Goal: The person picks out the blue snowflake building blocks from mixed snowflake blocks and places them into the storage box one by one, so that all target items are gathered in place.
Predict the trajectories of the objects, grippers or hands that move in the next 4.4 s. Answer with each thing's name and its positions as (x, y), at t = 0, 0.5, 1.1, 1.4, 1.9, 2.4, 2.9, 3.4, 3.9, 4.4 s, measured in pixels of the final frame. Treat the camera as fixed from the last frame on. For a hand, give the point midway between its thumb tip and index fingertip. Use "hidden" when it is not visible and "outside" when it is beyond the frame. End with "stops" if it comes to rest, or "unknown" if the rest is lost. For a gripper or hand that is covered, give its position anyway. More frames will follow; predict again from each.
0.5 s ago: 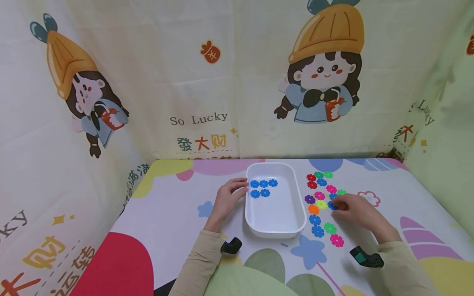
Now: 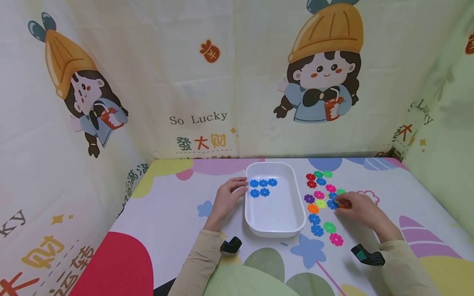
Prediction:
blue snowflake block: (333, 204) (331, 204) (329, 205) (329, 205) (328, 206) (329, 207) (329, 207) (331, 208) (330, 204) (321, 189)
right hand: (337, 210) (333, 210) (331, 210) (331, 210) (331, 211) (332, 211) (329, 211) (330, 215) (331, 210) (320, 194)

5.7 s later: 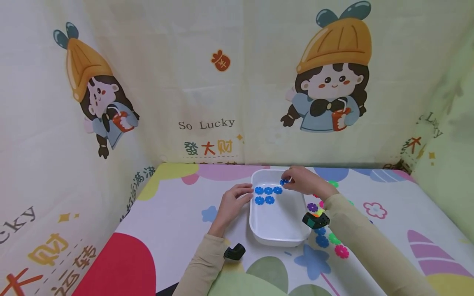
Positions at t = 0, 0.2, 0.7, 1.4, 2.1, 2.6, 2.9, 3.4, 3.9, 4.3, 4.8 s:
blue snowflake block: (284, 182) (283, 183) (282, 183) (282, 185) (281, 185) (280, 186) (280, 187) (280, 191) (281, 197) stops
right hand: (283, 187) (282, 188) (280, 188) (279, 190) (279, 189) (279, 192) (279, 192) (279, 199) stops

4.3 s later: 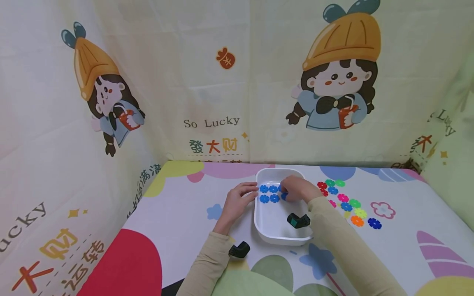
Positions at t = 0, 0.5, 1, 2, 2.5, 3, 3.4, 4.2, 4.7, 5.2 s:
right hand: (285, 200) (285, 200) (284, 200) (284, 191) (306, 184) (336, 197) (347, 204) (349, 212) stops

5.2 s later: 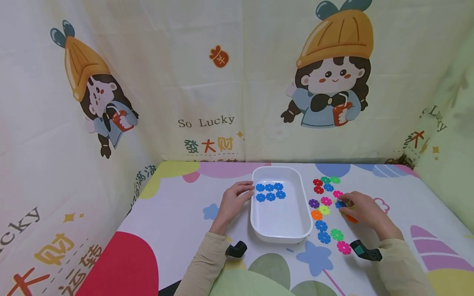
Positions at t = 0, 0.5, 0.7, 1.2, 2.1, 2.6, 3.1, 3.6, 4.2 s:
blue snowflake block: (341, 205) (341, 205) (340, 204) (340, 207) (322, 189) (295, 177) (276, 176) (264, 187) (264, 198)
right hand: (342, 210) (341, 210) (340, 210) (340, 212) (322, 194) (295, 183) (273, 181) (263, 192) (263, 204)

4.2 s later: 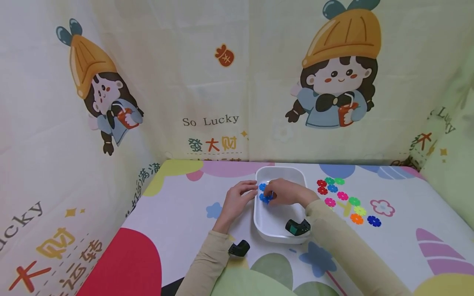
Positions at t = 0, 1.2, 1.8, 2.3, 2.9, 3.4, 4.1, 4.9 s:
right hand: (266, 204) (265, 209) (264, 208) (263, 208) (266, 203) (292, 187) (334, 214) (331, 239)

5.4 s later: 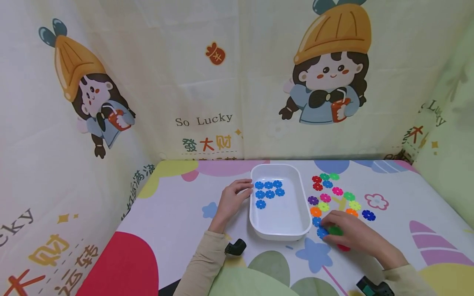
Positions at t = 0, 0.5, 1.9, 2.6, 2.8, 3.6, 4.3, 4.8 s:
blue snowflake block: (323, 233) (326, 228) (329, 223) (328, 214) (324, 206) (295, 175) (272, 182) (269, 190)
right hand: (323, 238) (325, 235) (329, 231) (328, 219) (324, 211) (296, 180) (273, 185) (269, 193)

